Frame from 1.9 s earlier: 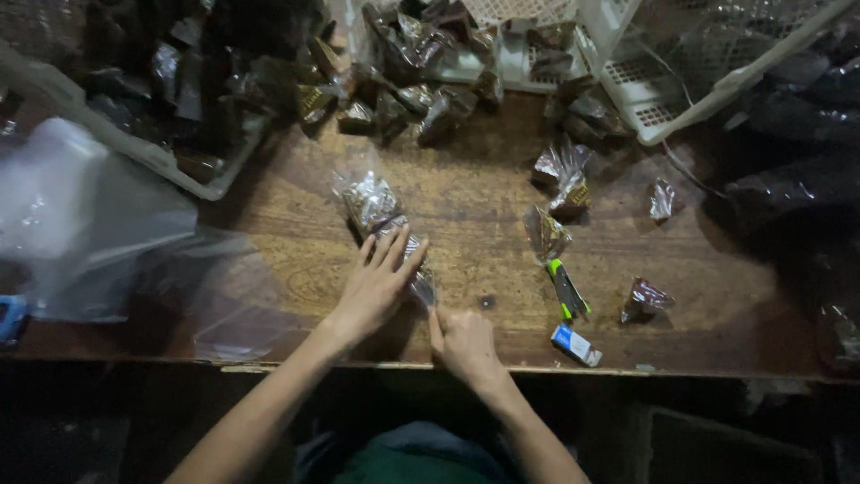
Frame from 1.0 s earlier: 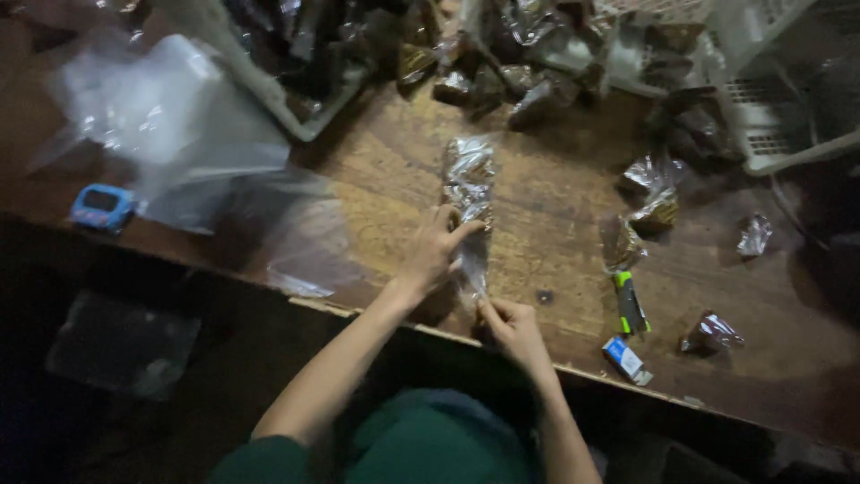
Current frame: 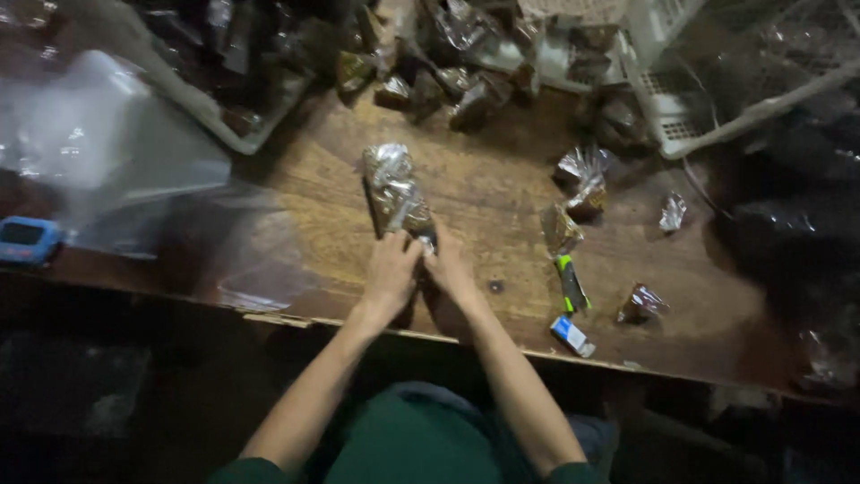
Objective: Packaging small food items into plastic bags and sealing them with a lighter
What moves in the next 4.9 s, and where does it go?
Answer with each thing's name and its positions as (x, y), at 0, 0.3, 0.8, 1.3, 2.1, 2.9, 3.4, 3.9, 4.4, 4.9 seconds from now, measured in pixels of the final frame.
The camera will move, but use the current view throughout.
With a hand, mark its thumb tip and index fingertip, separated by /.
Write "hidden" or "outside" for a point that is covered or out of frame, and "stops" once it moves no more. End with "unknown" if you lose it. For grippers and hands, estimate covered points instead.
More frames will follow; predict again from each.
wrapped triangular brown snack: (579, 165) (578, 171) (458, 240) (469, 246) (458, 239) hidden hidden hidden hidden hidden
wrapped triangular brown snack: (587, 199) (587, 199) (569, 207) (552, 214) (494, 249) (497, 289) (436, 275) (440, 266) (436, 263) hidden
wrapped triangular brown snack: (562, 229) (562, 229) (521, 272) (540, 268) stops
left hand: (410, 281)/(416, 255) (415, 285)/(422, 258) (441, 253)/(438, 231) (458, 237)/(460, 207) (467, 238)/(448, 214) (420, 282)/(429, 254) (417, 275)/(419, 268) (435, 292)/(423, 299) (436, 296)/(427, 305) (443, 306)/(429, 313)
right hand: (425, 253)/(428, 217) (582, 161)/(618, 150) (497, 215)/(501, 190) (536, 220)/(555, 199) (468, 267)/(487, 224) (500, 330)/(489, 293) (428, 287)/(428, 264) (445, 262)/(442, 262) (447, 257)/(435, 259) (445, 275)/(426, 264)

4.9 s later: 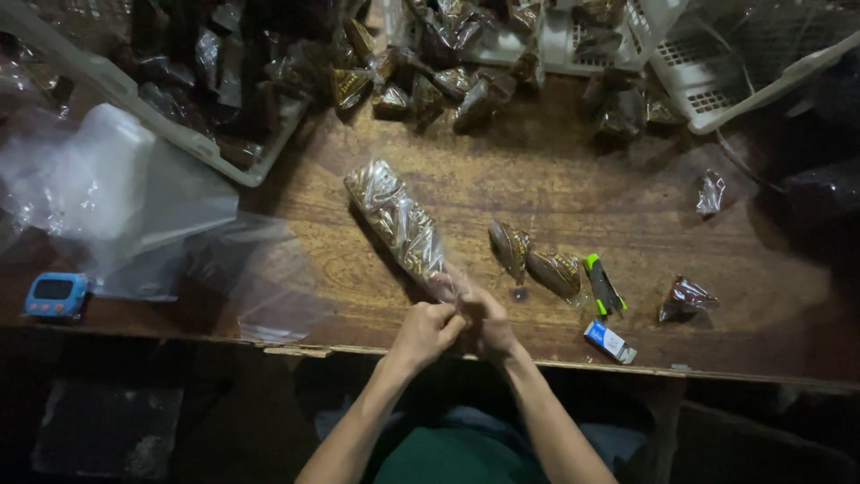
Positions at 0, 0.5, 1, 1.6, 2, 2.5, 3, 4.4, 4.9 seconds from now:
clear plastic bag filled with snacks: (400, 229) (444, 244) (498, 294) (501, 278) (482, 262) (477, 240) (471, 251) (496, 248) (494, 238)
green and black stapler: (603, 285) (603, 285) (603, 285) (603, 285) (603, 285) (603, 285) (603, 285) (621, 247) (579, 294)
left hand: (461, 320)/(448, 328) (463, 282)/(451, 248) (510, 322)/(520, 277) (509, 299)/(517, 259) (496, 255)/(492, 214) (482, 294)/(480, 300) (464, 318)/(467, 321) (509, 296)/(502, 292) (519, 295)/(514, 293)
right hand: (460, 288)/(438, 278) (489, 265)/(460, 244) (552, 296)/(507, 273) (555, 283)/(543, 256) (496, 213)/(527, 209) (488, 256)/(503, 260) (477, 325)/(476, 313) (599, 258)/(605, 256) (560, 259)/(544, 283)

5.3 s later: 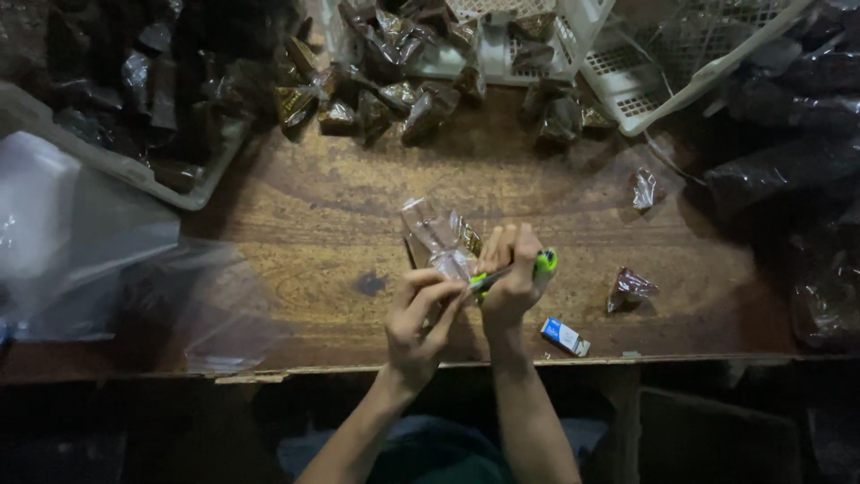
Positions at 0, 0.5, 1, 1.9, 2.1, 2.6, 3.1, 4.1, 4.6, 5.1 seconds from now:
clear plastic bag filled with snacks: (437, 242) (433, 237) (433, 236) (810, 179) hidden hidden hidden hidden hidden hidden
green and black stapler: (513, 273) (512, 267) (473, 275) (482, 291) (482, 291) (482, 291) (477, 293) (521, 239) stops
wrapped triangular brown snack: (466, 235) (466, 235) (466, 235) (466, 235) (466, 235) (466, 235) (469, 242) (474, 200) stops
wrapped triangular brown snack: (644, 188) (644, 188) (644, 188) (644, 188) (644, 188) (629, 184) (433, 155) (433, 155) (378, 185) (370, 192)
wrapped triangular brown snack: hidden hidden hidden hidden hidden hidden hidden hidden (403, 169) (429, 175)
left hand: (465, 289)/(459, 285) (476, 280)/(469, 274) (446, 264)/(439, 258) (470, 346)/(478, 318) (470, 353)/(477, 325) (424, 333)/(427, 302) (483, 252)/(499, 220) (456, 173)/(456, 132) (394, 200)/(364, 158) (447, 180)/(428, 157)
right hand: (519, 227)/(504, 265) (519, 228)/(499, 259) (460, 282)/(473, 276) (834, 203)/(815, 177) outside (603, 193)/(638, 165) (491, 292)/(492, 280) (456, 333)/(451, 315) (444, 233)/(441, 228) (444, 230)/(457, 198)

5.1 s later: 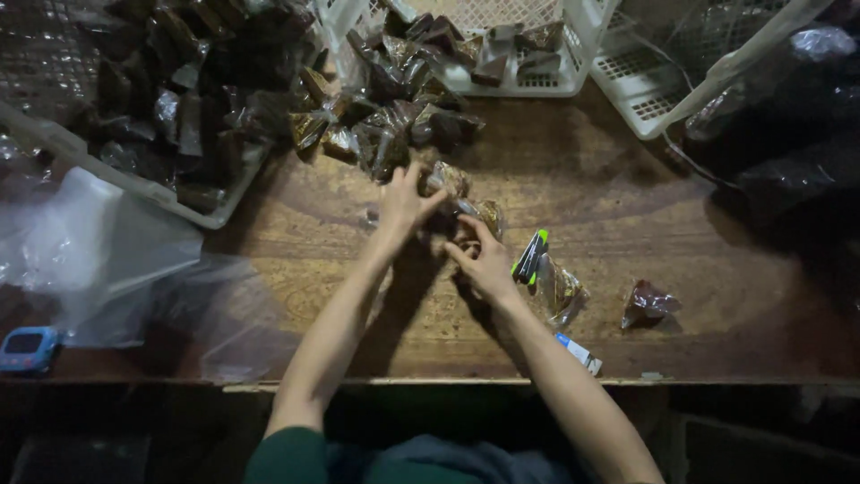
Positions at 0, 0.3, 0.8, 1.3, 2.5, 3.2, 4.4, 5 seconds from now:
long clear plastic bag: hidden hidden hidden hidden (266, 301) (349, 214) (349, 222) (333, 230)
wrapped triangular brown snack: (376, 214) (398, 223) (407, 251) (416, 250) hidden hidden hidden hidden
wrapped triangular brown snack: (433, 195) (469, 232) (463, 232) (445, 251) (473, 307) (475, 298) (461, 292) (403, 263)
left hand: (451, 199)/(432, 178) (410, 221)/(405, 201) (405, 263)/(411, 215) (405, 241)/(398, 204) (258, 287)/(246, 306) (365, 270)/(365, 251) (395, 281)/(393, 274) (391, 281)/(378, 280)
right hand: (445, 248)/(459, 216) (448, 238)/(463, 219) (446, 245)/(462, 213) (428, 265)/(426, 225) (473, 321)/(471, 284) (471, 313)/(475, 280) (459, 303)/(445, 277) (406, 250)/(410, 235)

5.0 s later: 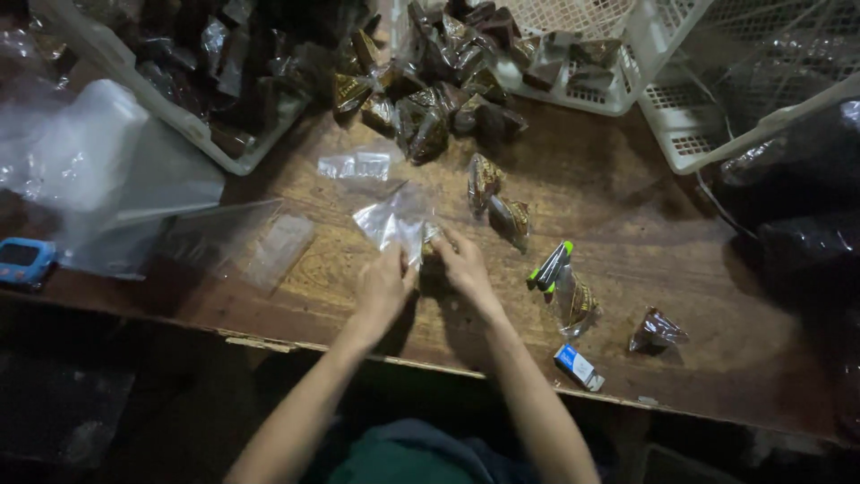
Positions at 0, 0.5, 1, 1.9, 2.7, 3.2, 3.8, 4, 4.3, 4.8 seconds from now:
long clear plastic bag: (383, 204) (399, 218) (388, 218) (401, 222) (401, 222) (383, 211) (397, 200) (419, 217) (440, 235) (438, 234)
wrapped triangular brown snack: (509, 221) (509, 221) (509, 221) (560, 262) (550, 266) (480, 281) (445, 250) hidden hidden hidden
wrapped triangular brown snack: (430, 250) (425, 247) (410, 251) (416, 246) (416, 246) hidden hidden hidden hidden hidden
wrapped triangular brown snack: (482, 181) (482, 181) (482, 181) (524, 212) (527, 260) hidden hidden hidden hidden hidden
left hand: (417, 266)/(405, 262) (438, 294)/(432, 294) (376, 188)/(364, 170) (538, 229)/(549, 185) (521, 238)/(520, 228) (455, 273)/(455, 238) (447, 284)/(453, 222) (440, 263)/(457, 218) (447, 274)/(461, 225) (454, 280)/(471, 237)
right hand: (435, 237)/(439, 223) (437, 240)/(439, 229) (431, 264)/(428, 246) (555, 248)/(564, 237) (538, 272)/(550, 237) (469, 309)/(479, 245) (454, 236)/(453, 252) (464, 256)/(471, 265) (465, 262)/(481, 266) (477, 255)/(481, 252)

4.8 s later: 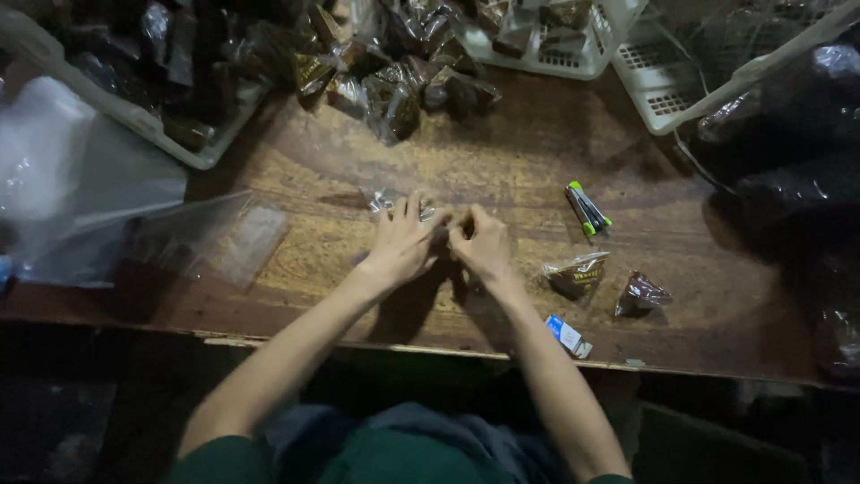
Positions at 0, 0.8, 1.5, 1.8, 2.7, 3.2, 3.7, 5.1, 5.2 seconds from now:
long clear plastic bag: (414, 212) (407, 216) (416, 204) (418, 201) (420, 185) (444, 185) (467, 184) (423, 202) (423, 212)
left hand: (435, 258)/(448, 212) (431, 243)/(438, 212) (431, 242)/(442, 215) (430, 246)/(446, 211) (435, 239)/(453, 207) (432, 244)/(459, 213) (398, 225)/(415, 213) (436, 177)/(428, 149) (437, 180)/(430, 149)
right hand: (456, 230)/(460, 228) (447, 239)/(447, 225) (450, 254)/(455, 251) (454, 234)/(458, 241) (441, 249)/(449, 259) (438, 267)/(444, 283) (430, 240)/(429, 185) (448, 251)/(447, 233) (454, 285)/(454, 278)

